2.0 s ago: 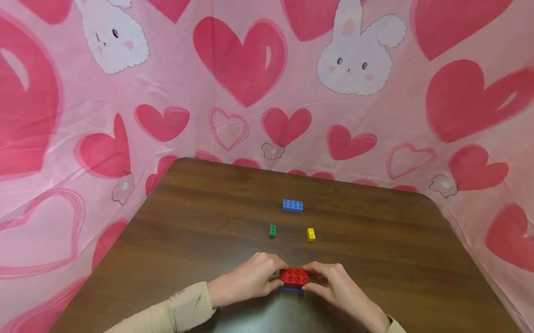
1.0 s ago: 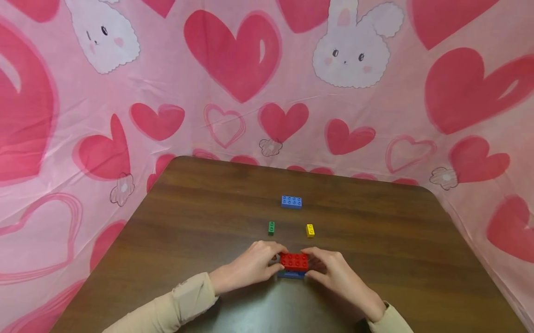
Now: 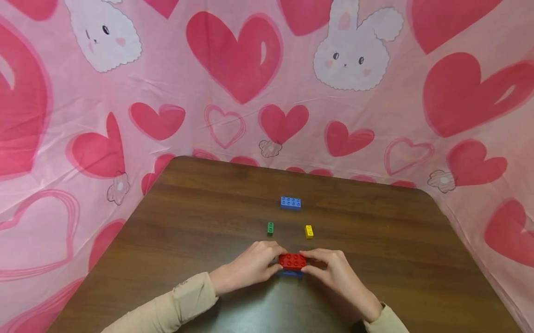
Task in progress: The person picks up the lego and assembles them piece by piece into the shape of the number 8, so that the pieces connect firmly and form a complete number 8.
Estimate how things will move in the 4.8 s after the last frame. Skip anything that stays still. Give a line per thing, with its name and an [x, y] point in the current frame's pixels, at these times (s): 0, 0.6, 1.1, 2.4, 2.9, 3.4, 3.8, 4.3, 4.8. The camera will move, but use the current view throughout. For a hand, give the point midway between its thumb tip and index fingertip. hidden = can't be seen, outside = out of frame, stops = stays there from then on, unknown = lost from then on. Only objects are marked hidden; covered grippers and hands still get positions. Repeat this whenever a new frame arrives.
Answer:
left hand: [286, 264] [285, 264] [285, 264] [272, 232] [272, 234] [272, 233] [272, 233] [272, 235] [273, 243]

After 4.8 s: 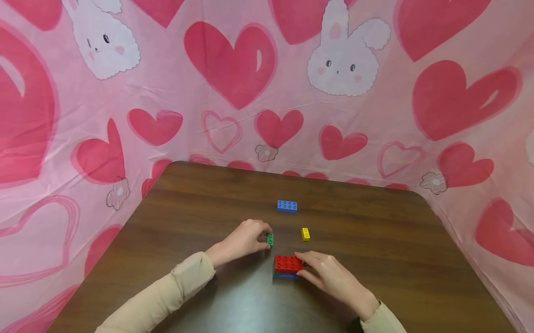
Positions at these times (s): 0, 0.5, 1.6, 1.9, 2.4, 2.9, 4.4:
small green lego brick: [270, 239] [274, 246] [278, 256] [278, 258] stops
left hand: [271, 244] [274, 251] [279, 263] stops

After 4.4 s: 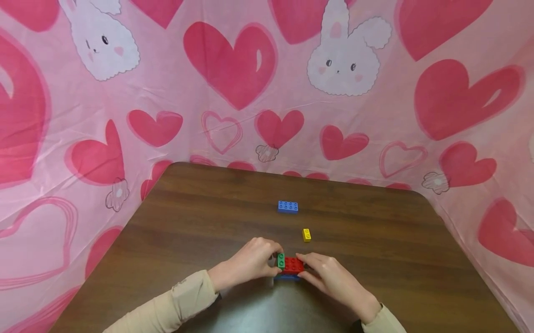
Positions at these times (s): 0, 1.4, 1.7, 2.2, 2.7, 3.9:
right hand: [298, 271] [308, 246] [309, 240] stops

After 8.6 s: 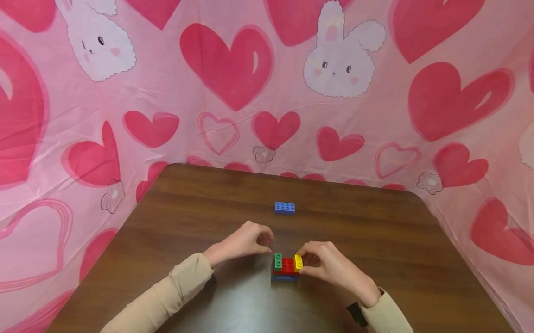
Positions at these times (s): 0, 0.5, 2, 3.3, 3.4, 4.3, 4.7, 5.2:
light blue 2x4 lego brick: [285, 207] [285, 207] [285, 207] [285, 209] [286, 210] [288, 227] [290, 235] [289, 247]
left hand: [272, 250] [275, 220] [280, 208] [278, 210] [279, 212] [280, 229] [281, 238] [279, 250]

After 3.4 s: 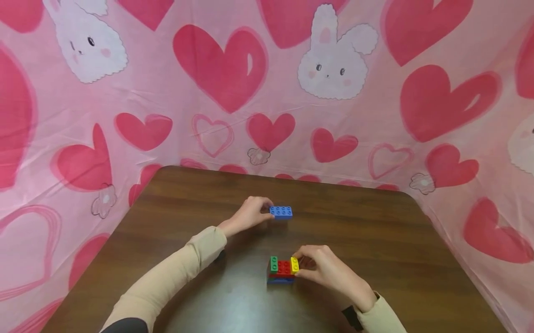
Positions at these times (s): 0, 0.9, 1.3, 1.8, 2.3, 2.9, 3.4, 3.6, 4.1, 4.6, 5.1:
light blue 2x4 lego brick: [281, 212] [283, 229] [285, 238] [285, 250] [284, 255] [285, 257] stops
left hand: [274, 214] [276, 231] [276, 240] [275, 253] [274, 257] unknown

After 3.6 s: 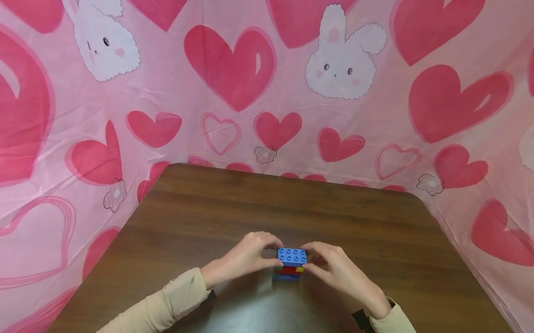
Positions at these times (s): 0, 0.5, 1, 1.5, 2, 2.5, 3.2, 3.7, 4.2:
lego stack with red brick and blue base: [289, 273] [289, 273] [289, 273] [289, 273] [289, 273] [289, 273] [289, 270] [288, 264] [285, 258]
small green lego brick: [279, 268] [279, 268] [279, 268] hidden hidden hidden [278, 264] [280, 252] [276, 243]
small yellow lego brick: [300, 269] [300, 269] [300, 269] [300, 269] [300, 269] [300, 269] [300, 265] [299, 256] [296, 245]
light blue 2x4 lego brick: [292, 256] [292, 257] [292, 257] [292, 257] [291, 257] [292, 257] [291, 253] [290, 242] [287, 234]
left hand: [284, 261] [283, 260] [284, 261] [283, 263] [282, 263] [283, 263] [283, 259] [283, 245] [279, 236]
right hand: [302, 263] [302, 261] [301, 262] [300, 263] [299, 264] [300, 264] [300, 256] [299, 246] [296, 238]

